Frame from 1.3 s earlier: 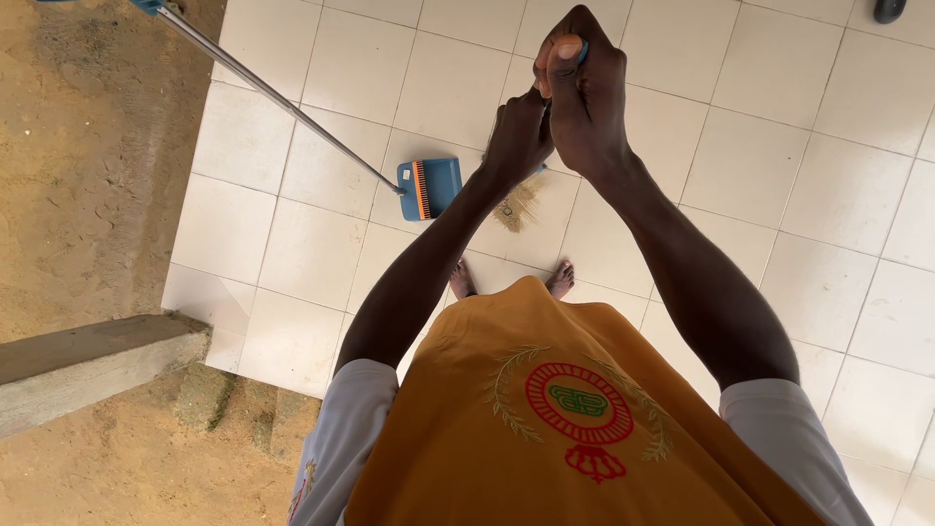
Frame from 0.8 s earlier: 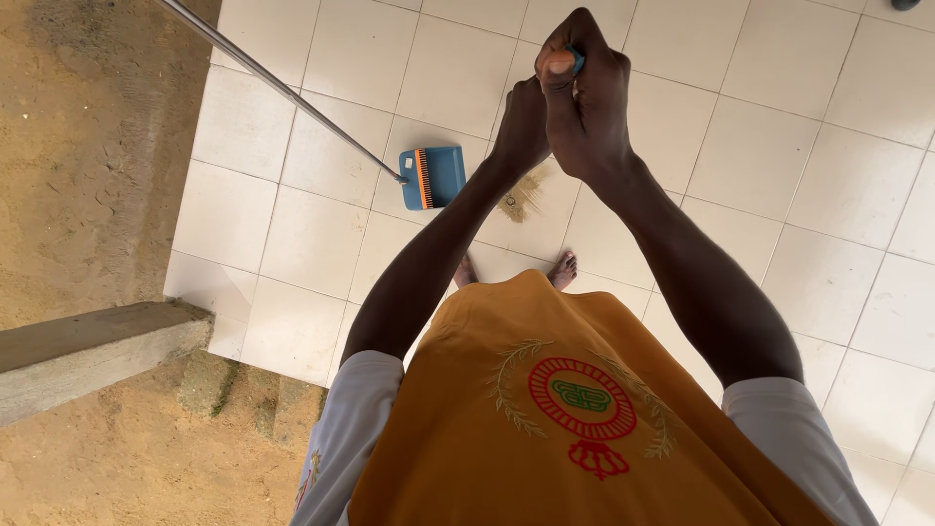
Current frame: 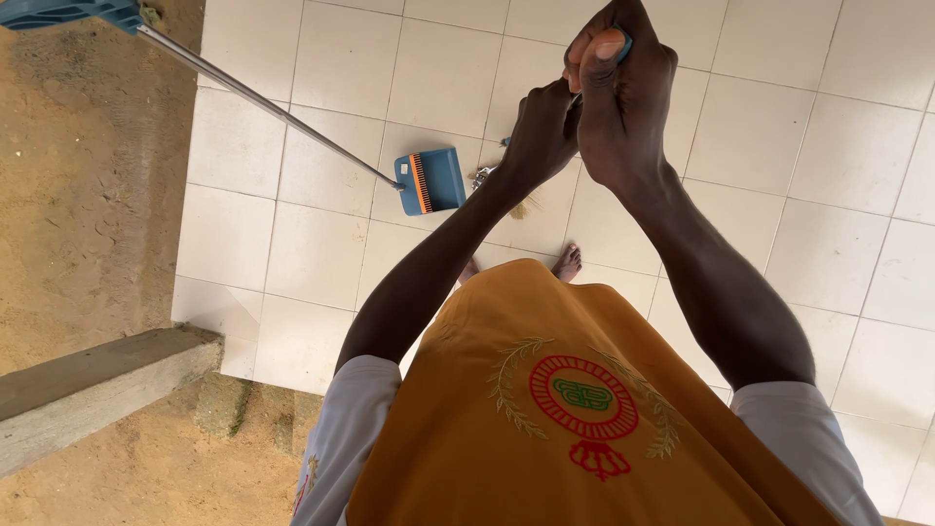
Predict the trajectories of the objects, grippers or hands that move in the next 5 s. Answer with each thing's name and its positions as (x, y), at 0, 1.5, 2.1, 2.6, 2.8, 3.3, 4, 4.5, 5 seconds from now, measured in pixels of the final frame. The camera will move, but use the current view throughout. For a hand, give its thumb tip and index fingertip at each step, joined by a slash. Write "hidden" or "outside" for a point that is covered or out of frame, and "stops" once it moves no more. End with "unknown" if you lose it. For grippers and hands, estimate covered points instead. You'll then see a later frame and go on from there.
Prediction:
teal broom with metal shaft: (573, 99) (581, 124) (576, 123) (602, 139) (592, 135) (592, 138) (558, 135) (589, 134) (611, 109)
left hand: (589, 108)/(580, 107) (588, 134)/(580, 125) (586, 142)/(581, 137) (615, 152)/(606, 144) (606, 142)/(594, 139) (604, 154)/(594, 147) (578, 135)/(559, 136) (597, 137)/(587, 137) (609, 125)/(612, 81)
right hand: (607, 50)/(583, 65) (623, 79)/(605, 86) (610, 75)/(597, 94) (654, 94)/(631, 107) (632, 96)/(616, 109) (630, 89)/(614, 108) (564, 111)/(567, 121) (624, 100)/(602, 98) (673, 3)/(646, 57)

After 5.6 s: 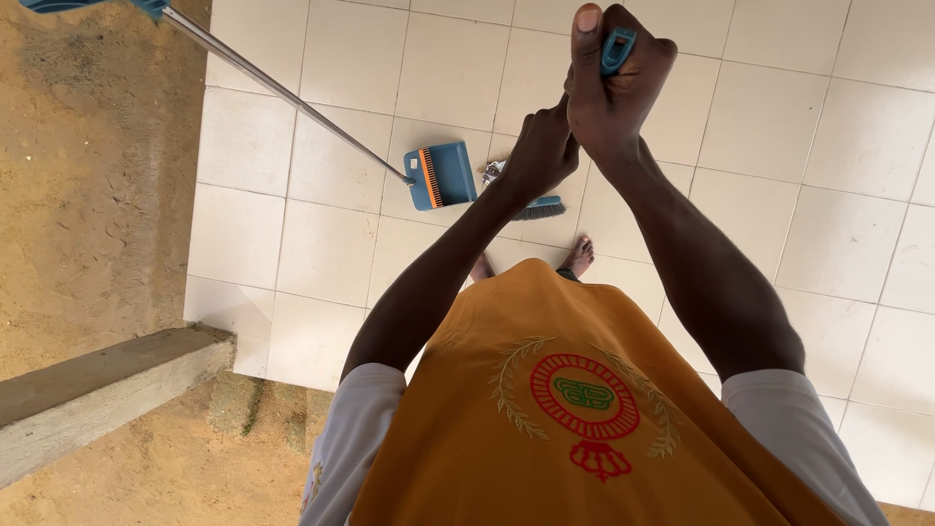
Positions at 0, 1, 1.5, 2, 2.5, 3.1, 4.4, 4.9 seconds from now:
teal broom with metal shaft: (571, 123) (578, 120) (590, 116) (577, 120) (578, 121) (583, 124) stops
left hand: (578, 133)/(580, 109) (583, 126)/(581, 111) (598, 130)/(595, 89) (579, 136)/(582, 106) (584, 146)/(589, 116) (589, 140)/(589, 117) (590, 150)/(600, 114) (584, 144)/(596, 112)
right hand: (585, 19)/(595, 77) (602, 32)/(603, 81) (617, 10)/(611, 63) (602, 41)/(603, 85) (598, 29)/(610, 84) (609, 50)/(614, 95) (614, 31)/(616, 83) (612, 41)/(617, 91)

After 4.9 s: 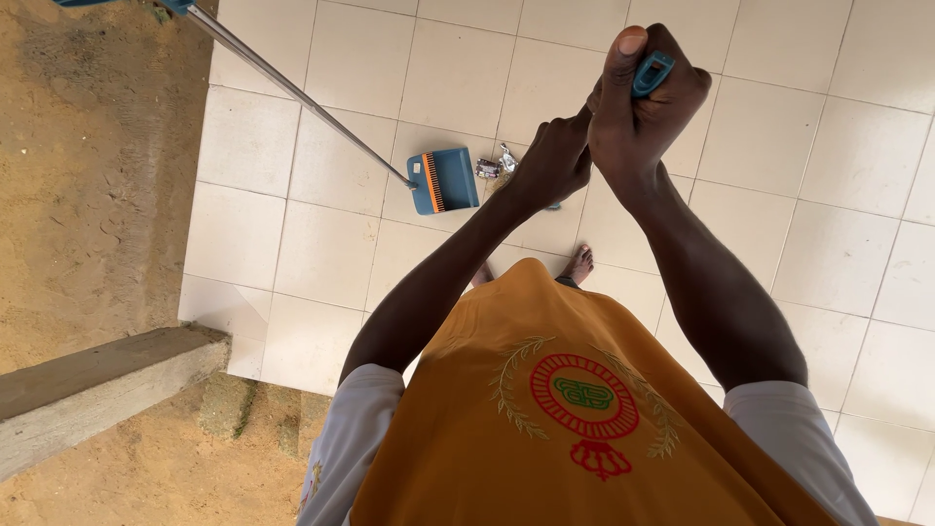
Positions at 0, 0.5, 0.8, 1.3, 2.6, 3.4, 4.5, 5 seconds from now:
teal broom with metal shaft: (589, 131) (593, 132) (592, 133) (600, 131) (586, 142) (587, 132) (574, 51) (539, 68)
left hand: (588, 148)/(601, 117) (591, 155)/(603, 111) (596, 150)/(606, 102) (602, 151)/(619, 103) (595, 155)/(598, 115) (612, 144)/(618, 100) (581, 63)/(577, 48) (537, 92)/(549, 55)
right hand: (624, 45)/(626, 95) (635, 48)/(630, 97) (641, 33)/(631, 84) (649, 44)/(641, 91) (608, 41)/(617, 95) (601, 72)/(611, 109) outside outside/(554, 6)

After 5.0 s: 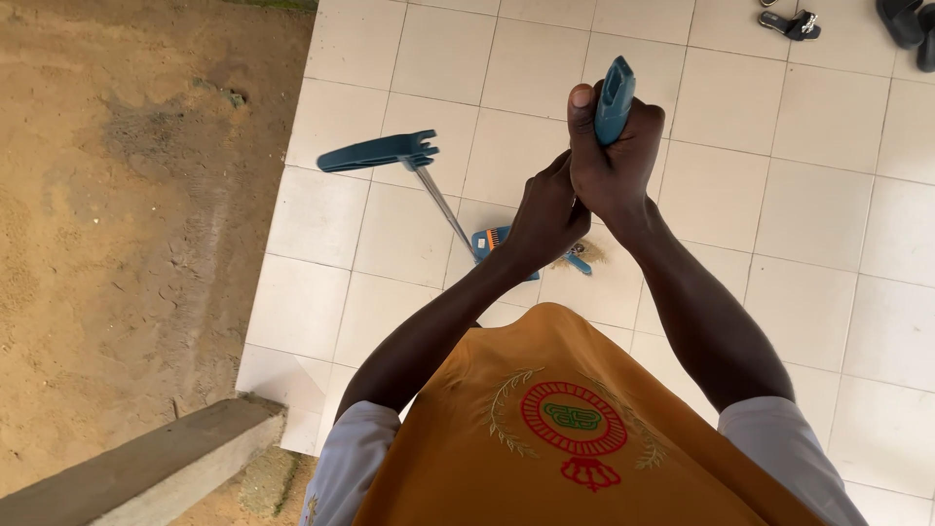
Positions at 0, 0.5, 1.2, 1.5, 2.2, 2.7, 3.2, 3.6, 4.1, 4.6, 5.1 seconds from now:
teal broom with metal shaft: (584, 190) (540, 210) (535, 223) (530, 229) (536, 230) (565, 229) (574, 219) (567, 187) (598, 179) (636, 195) (629, 204)
teal long-handled dustpan with orange comb: (494, 245) (494, 245) (498, 253) (484, 257) (473, 267) (485, 263) (491, 249) (495, 239) (501, 210) (522, 215) (522, 211)
left hand: (579, 202)/(591, 173) (540, 217)/(542, 210) (535, 186)/(532, 199) (536, 190)/(534, 199) (531, 207)/(510, 230) (543, 208)/(530, 225) (555, 198)/(533, 222) (559, 191)/(542, 210) (578, 194)/(551, 210) (608, 199)/(584, 216) (614, 196)/(597, 213)
right hand: (573, 93)/(601, 148) (546, 84)/(562, 123) (533, 109)/(531, 120) (534, 111)/(534, 112) (562, 157)/(561, 178) (592, 185)/(579, 205) (589, 185)/(580, 203) (570, 162)/(566, 178) (604, 169)/(601, 177) (627, 189)/(620, 197) (646, 187)/(619, 223)

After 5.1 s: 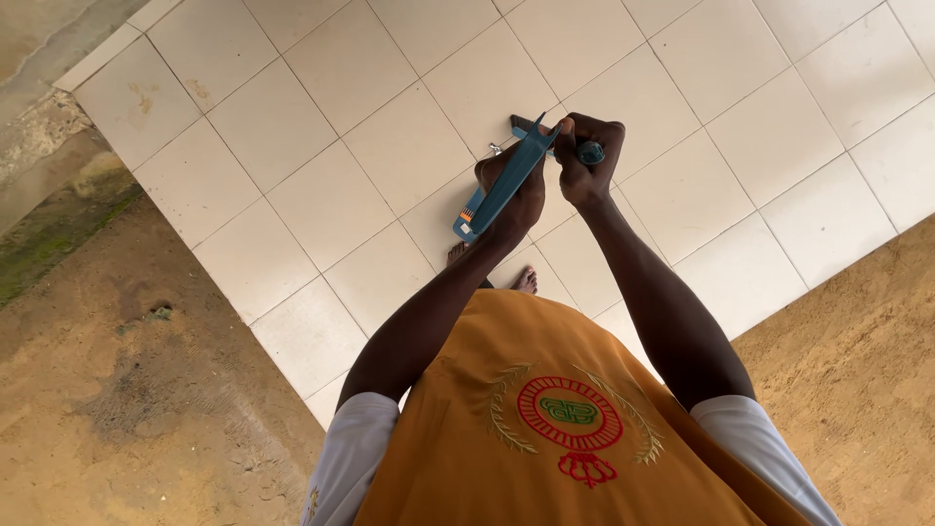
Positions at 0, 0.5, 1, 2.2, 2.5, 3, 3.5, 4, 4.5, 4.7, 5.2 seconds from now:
teal broom with metal shaft: (560, 140) (540, 154) (536, 170) (529, 166) (533, 140) (536, 155) (528, 141) (528, 159) (520, 130) (519, 160) (529, 161)
teal long-handled dustpan with orange comb: (476, 213) (458, 214) (454, 215) stops
crumpled silver foil wrapper: (495, 149) (495, 149) hidden hidden hidden hidden hidden (462, 190) stops
left hand: (541, 143)/(539, 167) (527, 145)/(532, 152) (517, 145)/(507, 179) (516, 142)/(508, 176) (517, 145)/(510, 172) (519, 141)/(504, 173) (515, 147)/(522, 151) (512, 144)/(508, 172) (517, 140)/(524, 148) (515, 147)/(520, 150) (515, 142)/(512, 168)
right hand: (562, 117)/(565, 158) (555, 114)/(556, 160) (571, 125)/(559, 173) (559, 123)/(552, 174) (547, 111)/(544, 152) (568, 100)/(560, 153) (526, 134)/(537, 168) (562, 111)/(552, 161) (528, 113)/(533, 152) (526, 139)/(537, 179) (559, 137)/(549, 177)

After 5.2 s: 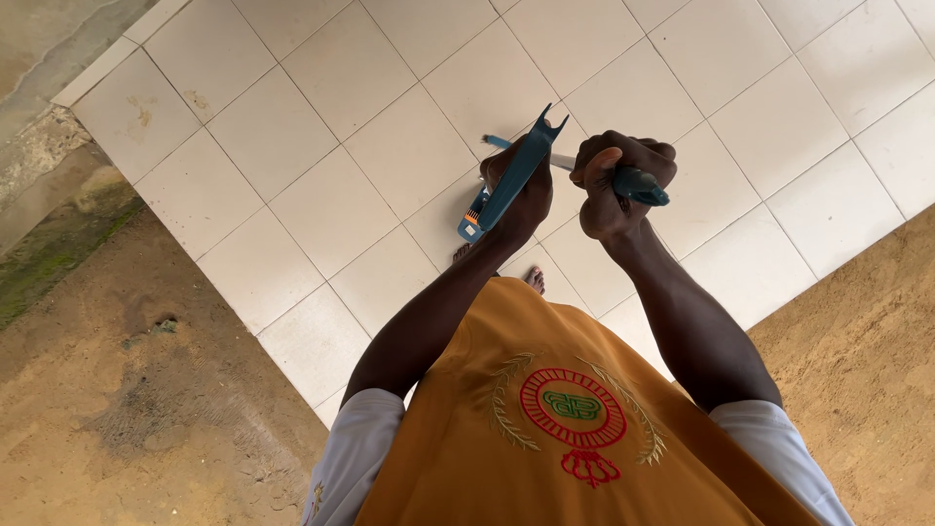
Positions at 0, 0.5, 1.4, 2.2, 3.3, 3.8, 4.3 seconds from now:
teal broom with metal shaft: (567, 164) (565, 168) (580, 174) (579, 178) (590, 183) (593, 173) (584, 197)
teal long-handled dustpan with orange comb: (478, 215) (483, 217) (484, 217) (490, 213) stops
left hand: (544, 145)/(540, 171) (545, 150)/(535, 177) (551, 147)/(535, 181) (559, 147)/(549, 175) (570, 141)/(564, 168) (570, 148)/(568, 159) (562, 150)/(554, 171)
right hand: (601, 139)/(584, 179) (586, 141)/(581, 181) (627, 123)/(625, 171) (612, 137)/(599, 184) (635, 149)/(614, 193) (628, 158)/(607, 199) (609, 169)/(603, 214)

